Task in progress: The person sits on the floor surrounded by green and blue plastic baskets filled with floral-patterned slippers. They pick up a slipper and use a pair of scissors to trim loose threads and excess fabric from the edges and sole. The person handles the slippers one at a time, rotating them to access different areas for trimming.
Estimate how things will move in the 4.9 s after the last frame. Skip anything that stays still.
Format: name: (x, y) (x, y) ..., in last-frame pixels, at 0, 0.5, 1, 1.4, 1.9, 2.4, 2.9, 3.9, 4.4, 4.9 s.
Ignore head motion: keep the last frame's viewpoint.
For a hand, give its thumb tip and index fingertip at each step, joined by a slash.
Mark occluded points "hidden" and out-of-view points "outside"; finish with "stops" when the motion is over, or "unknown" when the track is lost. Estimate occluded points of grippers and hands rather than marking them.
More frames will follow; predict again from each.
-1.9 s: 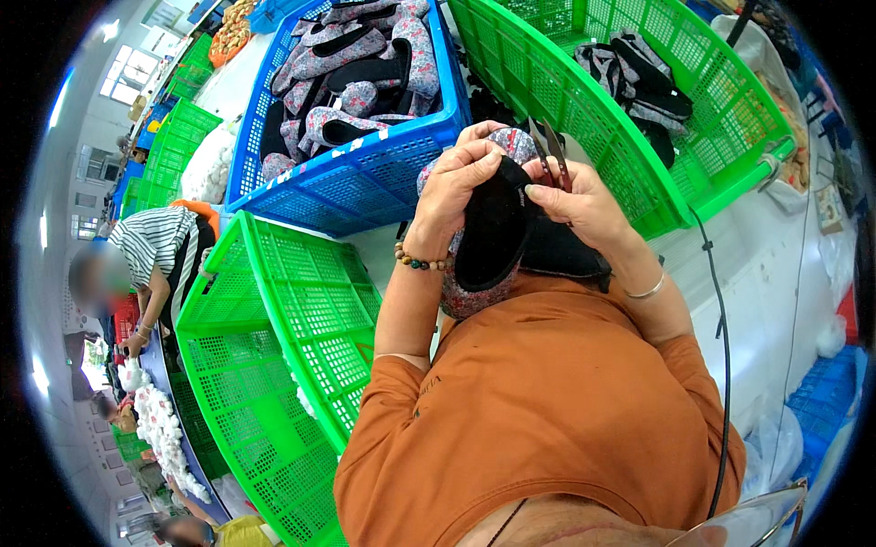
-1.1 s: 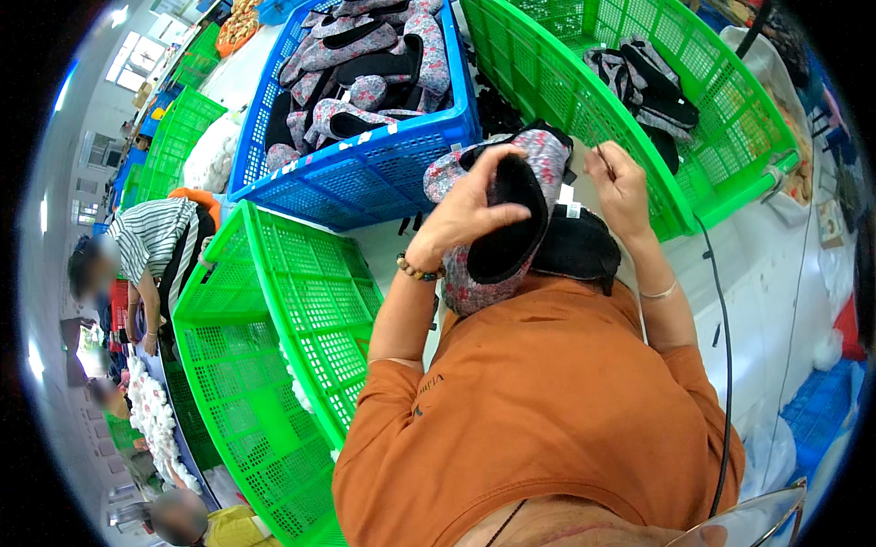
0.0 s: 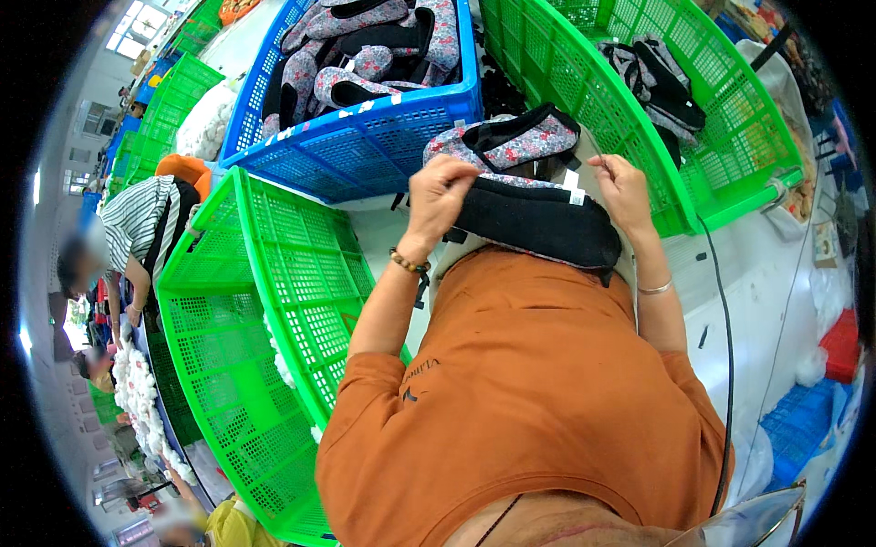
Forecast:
metal thread snips: (604, 164) (569, 187) (570, 187) (574, 186) (530, 153) (524, 138) (512, 188) (512, 199) stops
floral slipper with black sole: (506, 141) (506, 141) (506, 141) (400, 107) (469, 205) (461, 191) (458, 181) (471, 187) stops
left hand: (470, 176)/(475, 171) (491, 153)/(480, 151) (544, 154)/(536, 136) (447, 112)/(438, 112) (517, 210)/(512, 177) (451, 157)/(476, 142) (433, 162)/(462, 138) (460, 171)/(487, 150) (461, 166)/(490, 149) (464, 170)/(494, 149)
right hand: (600, 168)/(594, 166) (569, 192)/(583, 196) (576, 195)/(583, 195) (578, 193)/(585, 190) (518, 167)/(519, 141) (512, 138)/(516, 123) (514, 203)/(534, 194) (513, 212)/(544, 198) (510, 208)/(540, 199) (518, 207)/(543, 200)

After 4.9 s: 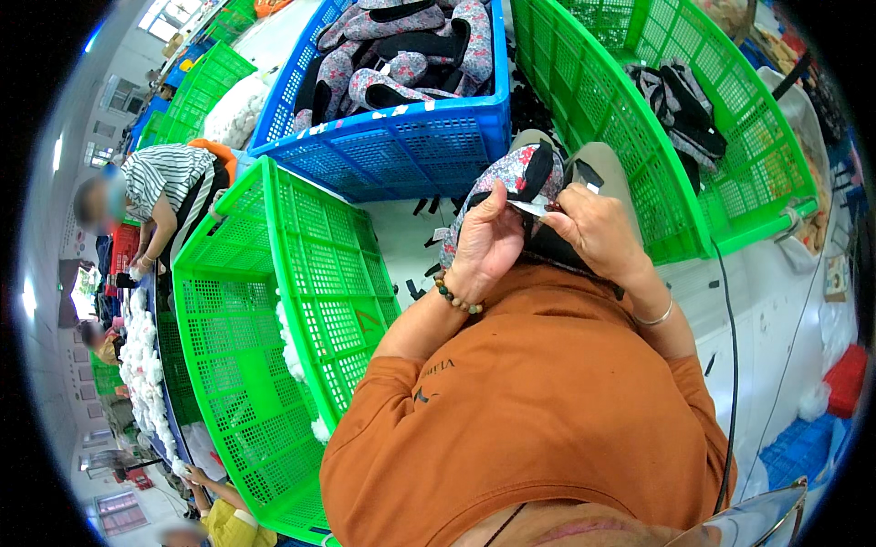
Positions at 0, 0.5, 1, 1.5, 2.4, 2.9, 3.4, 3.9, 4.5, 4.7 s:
metal thread snips: (538, 209) (540, 201) (548, 200) (535, 199) (548, 184) (567, 199) (550, 195) (570, 177) (575, 171) (573, 156)
floral slipper with black sole: (502, 196) (503, 194) (505, 194) (503, 195) (497, 199) (502, 196) (504, 200) (498, 203) (494, 202) (485, 207)
left hand: (494, 179)/(522, 161) (494, 178)/(520, 168) (491, 164)/(512, 167) (487, 172)/(519, 162) (504, 172)/(518, 168) (494, 165)/(514, 163) (505, 169)/(523, 167) (503, 171)/(525, 160) (541, 154)/(548, 155) (542, 153)/(549, 161)
right hand: (542, 218)/(566, 214) (547, 210)/(572, 214) (551, 217)/(579, 212) (544, 210)/(567, 213) (542, 185)/(553, 179) (559, 218)/(582, 209) (546, 212)/(575, 201) (569, 189)/(587, 187) (551, 168)/(559, 159) (556, 158)/(565, 149)

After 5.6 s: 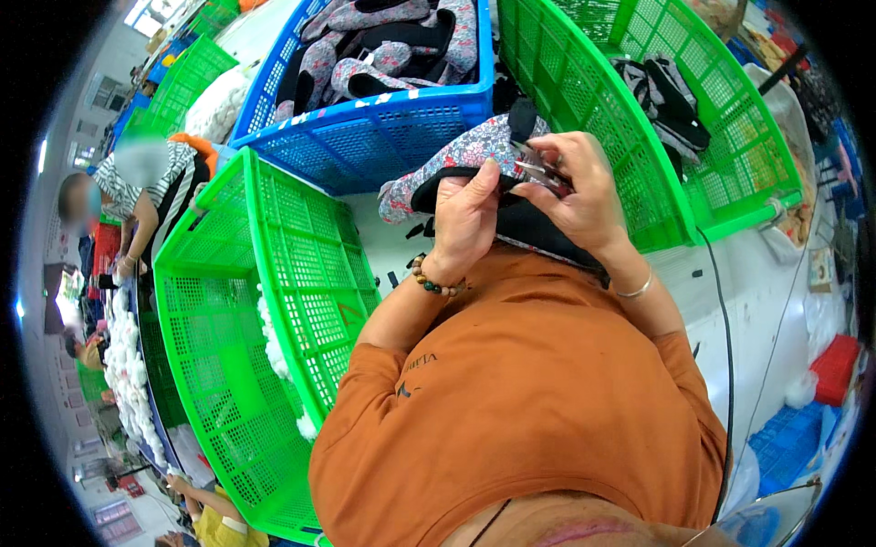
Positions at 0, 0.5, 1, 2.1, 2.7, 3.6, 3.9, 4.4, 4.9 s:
metal thread snips: (543, 170) (521, 175) (506, 169) (556, 132) (583, 112) (524, 160) (523, 149) (499, 141) (507, 142)
floral slipper with black sole: (458, 167) (480, 172) (490, 173) (449, 177) (449, 185) (462, 150) (452, 172) (462, 175) (438, 191)
left hand: (489, 163)/(504, 147) (435, 131)/(456, 122) (439, 137)/(468, 126) (487, 182)/(496, 161) (491, 211)/(497, 171) (464, 160)/(449, 137) (471, 177)/(445, 167) (481, 186)/(459, 172) (388, 154)/(426, 134)
right hand: (524, 178)/(535, 144) (511, 189)/(534, 165) (509, 180)/(532, 176) (531, 137)/(539, 126) (564, 117)/(561, 127) (489, 191)/(489, 161) (513, 166)/(524, 155) (500, 160)/(524, 149) (505, 155)/(516, 152)

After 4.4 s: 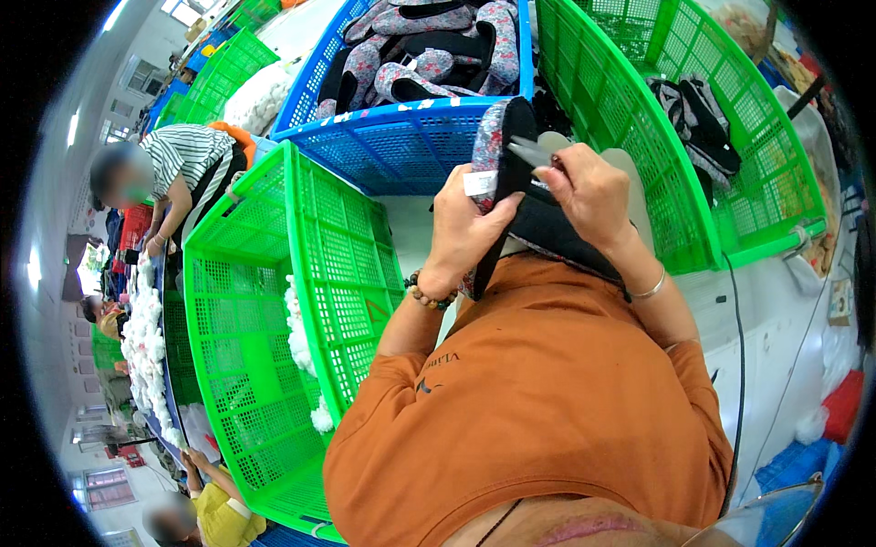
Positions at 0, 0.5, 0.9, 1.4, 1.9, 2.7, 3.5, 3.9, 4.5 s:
metal thread snips: (535, 155) (542, 156) (534, 143) (555, 113) (534, 146) (539, 142) (530, 150) (536, 132) (505, 227)
floral slipper with black sole: (498, 185) (474, 198) (484, 193) (495, 192) (490, 195) (503, 199) (497, 201) (481, 200) (475, 206)
left hand: (515, 196)/(496, 182) (429, 159)/(465, 142) (443, 153)/(485, 135) (455, 149)/(500, 134) (446, 155)/(490, 153) (466, 152)/(510, 152) (485, 166)/(505, 158) (428, 158)/(476, 154) (427, 159)/(461, 162)
right hand: (535, 172)/(558, 164) (540, 168)/(550, 166) (534, 158)/(545, 155) (548, 129)/(561, 133) (531, 164)/(547, 156) (539, 159)/(562, 149) (527, 168)/(544, 163) (529, 153)/(549, 156) (507, 245)/(523, 222)

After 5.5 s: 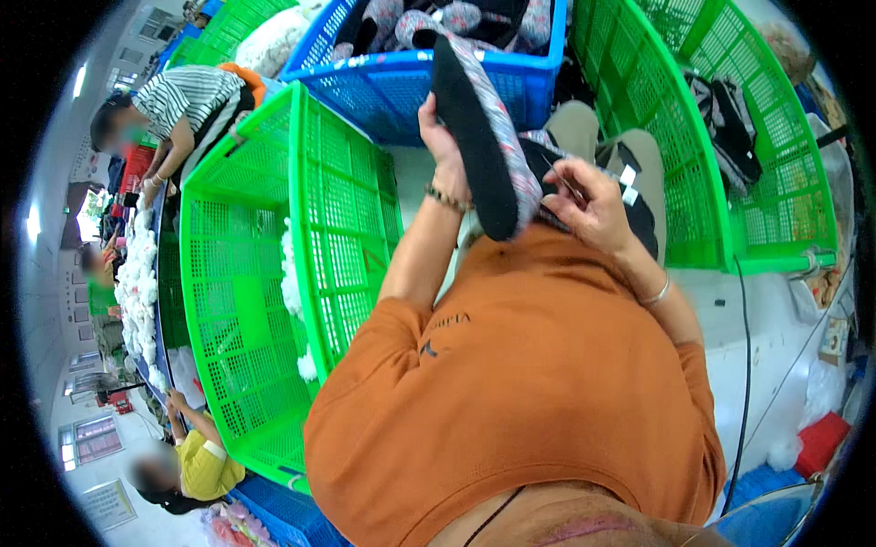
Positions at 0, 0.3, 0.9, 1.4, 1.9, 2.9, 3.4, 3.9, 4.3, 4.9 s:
metal thread snips: (571, 190) (604, 142) (626, 110) (630, 125) (657, 137) (643, 130) (660, 150) (682, 161) (667, 180) (644, 209)
floral slipper with black sole: (483, 139) (492, 116) (534, 127) (515, 129) (536, 131) (537, 159) (444, 27) hidden hidden hidden
floral slipper with black sole: (554, 202) (554, 202) (554, 202) (554, 202) (554, 202) (554, 202) (554, 202) (554, 202) (554, 202) (580, 210)
left hand: (428, 96)/(464, 81) (487, 133)/(483, 99) (530, 168)/(531, 135) (527, 161)/(544, 143) (452, 127)/(423, 89) (456, 139)/(463, 141) (389, 68)/(400, 67) (528, 119)/(548, 108) outside (525, 165)/(517, 174)
right hand: (544, 202)/(554, 181) (579, 152)/(578, 141) (625, 127)/(607, 121) (605, 149)/(607, 148) (629, 157)/(624, 149) (653, 141)/(634, 155) (658, 154)/(636, 162) (667, 167)/(655, 170) (642, 193)/(647, 196) (629, 212)/(642, 210)

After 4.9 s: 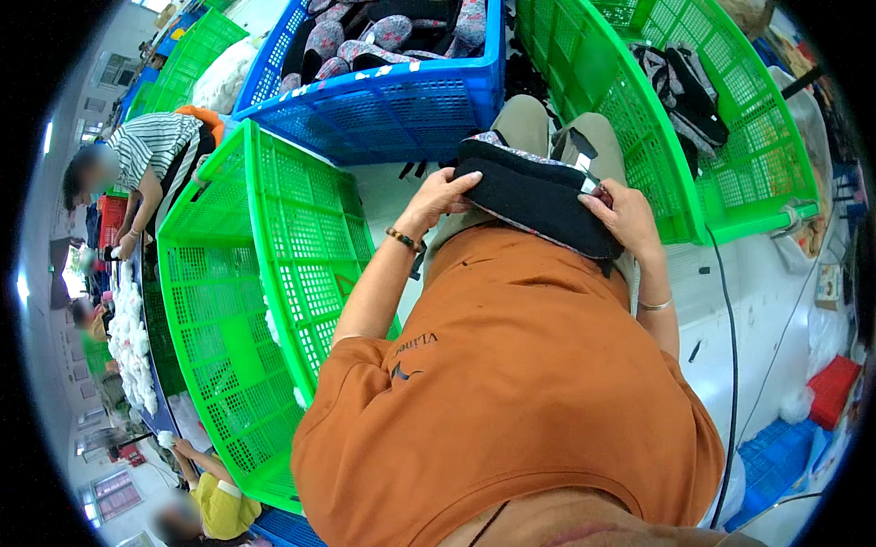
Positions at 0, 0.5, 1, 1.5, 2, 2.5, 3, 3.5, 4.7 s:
metal thread snips: (602, 194) (571, 136) (484, 121) (488, 138) (447, 173) (512, 151) (507, 205) (512, 216) (504, 224)
floral slipper with black sole: (537, 206) (455, 151) (414, 157) (435, 186) (442, 238) (444, 238) (437, 258) (448, 259) (448, 270)
left hand: (474, 169)/(470, 179) (340, 123)/(394, 120) (383, 169)/(371, 149) (415, 189)/(423, 145) (453, 224)/(458, 187) (436, 215)/(444, 196) (433, 226)/(452, 220) (462, 237)/(471, 219) (456, 248)/(465, 231)
right hand: (587, 200)/(602, 195) (548, 157)/(562, 128) (463, 144)/(466, 115) (454, 172)/(464, 147) (448, 210)/(456, 185) (508, 166)/(507, 175) (504, 217)/(526, 191) (508, 234)/(533, 201) (505, 240)/(541, 215)

